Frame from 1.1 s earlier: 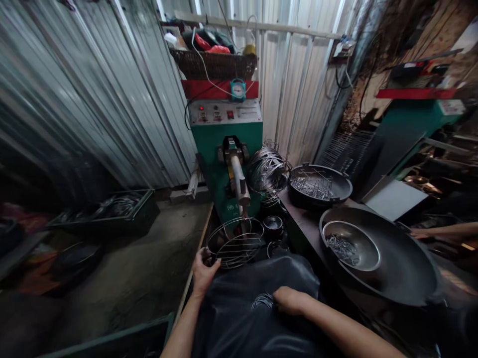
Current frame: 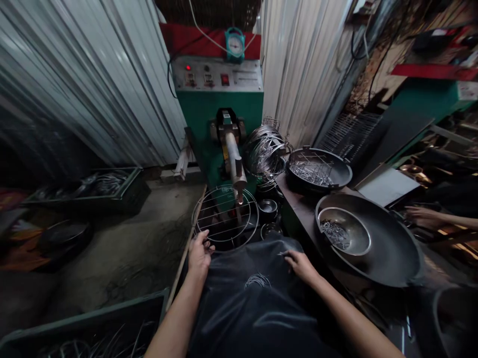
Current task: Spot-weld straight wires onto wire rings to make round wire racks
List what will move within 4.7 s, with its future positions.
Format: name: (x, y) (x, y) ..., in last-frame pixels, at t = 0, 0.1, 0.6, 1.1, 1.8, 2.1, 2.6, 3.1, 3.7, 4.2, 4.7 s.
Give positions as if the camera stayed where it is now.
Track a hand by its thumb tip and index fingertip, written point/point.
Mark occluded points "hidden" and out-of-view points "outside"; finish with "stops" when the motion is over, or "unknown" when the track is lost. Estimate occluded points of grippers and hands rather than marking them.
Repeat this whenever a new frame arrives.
round wire rack: (226, 217) (226, 217) (228, 215) (225, 217) (226, 203) (224, 203) (223, 202) (222, 201) (222, 202) stops
short wire piece: (283, 254) (284, 255) (289, 253) (283, 246) (250, 212) (245, 212) (244, 209) (243, 207) (243, 206) hidden hidden
left hand: (209, 230)/(203, 236) (210, 228)/(205, 235) (211, 223)/(204, 229) (206, 221)/(199, 228) (210, 207)/(204, 213) (208, 207)/(203, 211) (208, 206)/(200, 214) (207, 205)/(200, 214) (207, 205)/(201, 213) (205, 206)/(203, 214) (209, 210)/(203, 214)
right hand: (285, 257)/(282, 256) (287, 257)/(283, 257) (289, 255)/(288, 253) (283, 247)/(283, 248) (249, 214)/(248, 215) (247, 214)/(245, 215) (245, 212)/(244, 213) (245, 209)/(244, 211) (243, 206)/(243, 208) unknown

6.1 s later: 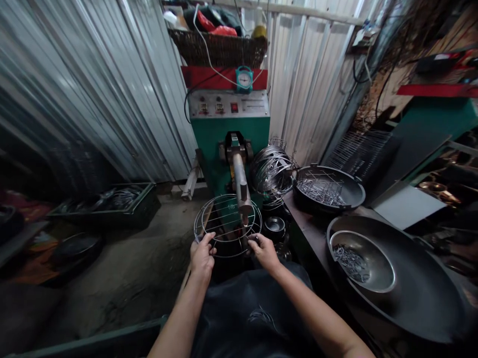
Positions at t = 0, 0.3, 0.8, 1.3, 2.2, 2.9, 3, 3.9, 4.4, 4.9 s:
left hand: (214, 233)/(207, 236) (215, 232)/(207, 234) (216, 229)/(208, 234) (217, 229)/(210, 236) (210, 234)/(200, 241) (214, 233)/(204, 237) (215, 232)/(204, 235) (218, 228)/(209, 233) (210, 223)/(203, 228) unknown
right hand: (249, 242)/(247, 242) (248, 238)/(247, 239) (249, 232)/(248, 232) (249, 232)/(248, 232) (255, 245)/(251, 243) (246, 241)/(242, 244) (246, 239)/(242, 242) (257, 233)/(253, 232) (290, 267)/(284, 265) (281, 264)/(282, 263)

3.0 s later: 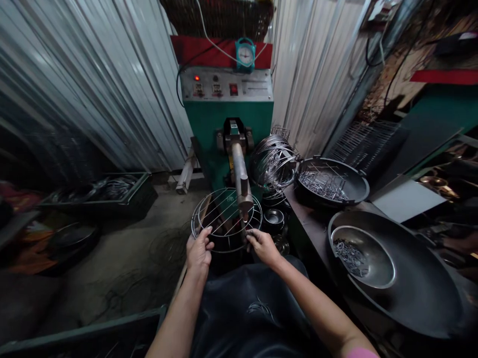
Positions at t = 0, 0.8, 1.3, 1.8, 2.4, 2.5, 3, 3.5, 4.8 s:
left hand: (213, 227)/(202, 230) (216, 223)/(207, 228) (208, 217)/(201, 223) unknown
right hand: (247, 235)/(242, 238) (258, 229)/(254, 227) (290, 261)/(284, 259) (282, 259)/(283, 258) (250, 236)/(248, 237) (250, 237)/(248, 238) (250, 233)/(249, 234) (251, 228)/(249, 229) (255, 237)/(249, 236)

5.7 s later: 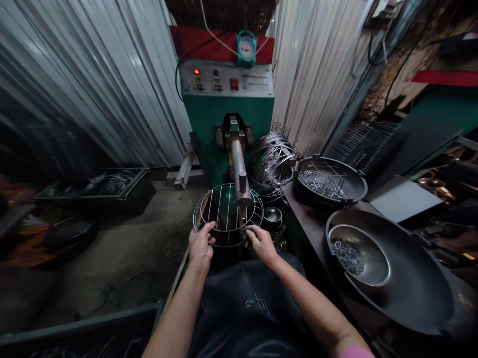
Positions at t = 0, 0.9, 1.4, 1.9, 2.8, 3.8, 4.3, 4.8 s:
left hand: (215, 222)/(204, 225) (190, 242)/(201, 245) (188, 272)/(198, 265) (191, 272)/(199, 262) (192, 269)/(199, 260) (199, 228)/(199, 227) (207, 211)/(202, 212) (205, 220)/(196, 223)
right hand: (247, 231)/(243, 232) (276, 270)/(271, 264) (270, 315)/(272, 307) (262, 299)/(263, 295) unknown

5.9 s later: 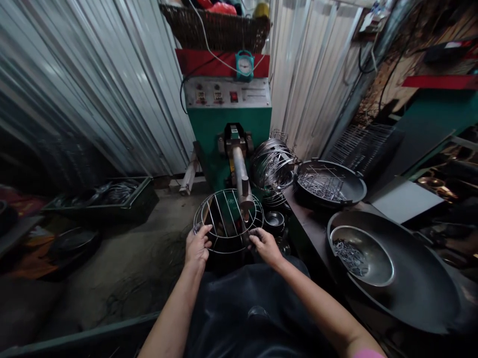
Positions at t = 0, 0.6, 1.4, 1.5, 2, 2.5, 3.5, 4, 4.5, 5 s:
short wire piece: hidden hidden hidden hidden hidden (272, 261) (279, 282) (281, 291) (283, 289) (254, 241)
left hand: (212, 225)/(203, 228) (213, 222)/(205, 226) (214, 222)/(205, 229) (212, 221)/(205, 228) (210, 224)/(204, 228) (212, 234)/(202, 239) (216, 234)/(206, 238) (214, 235)/(205, 239) (217, 235)/(207, 239) (220, 230)/(209, 235)
right hand: (251, 236)/(249, 237) (250, 230)/(249, 231) (282, 264)/(275, 259) (289, 282)/(281, 277) (290, 282)/(289, 279) (272, 268)/(268, 265) (281, 294)/(279, 289) (280, 296)/(285, 294) (286, 296)/(287, 293) (257, 243)/(256, 242)

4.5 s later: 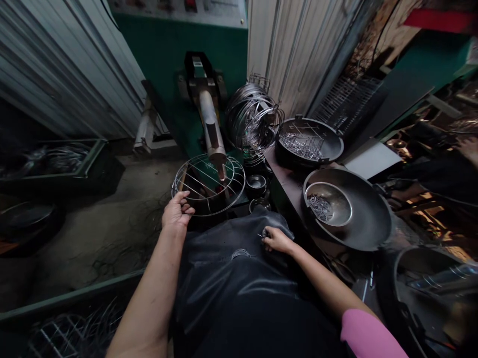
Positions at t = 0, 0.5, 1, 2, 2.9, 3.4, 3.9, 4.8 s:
round wire rack: (208, 184) (210, 182) (205, 178) (207, 174) hidden hidden (209, 182) (205, 173)
short wire piece: (261, 236) (231, 196) (226, 192) (225, 183) hidden hidden hidden hidden
left hand: (191, 193)/(181, 198) (194, 188)/(183, 194) (190, 185)/(179, 189) (192, 178)/(183, 184) unknown
right hand: (264, 241)/(265, 238) (235, 197)/(233, 198) (228, 193)/(226, 194) (228, 183)/(226, 184) unknown

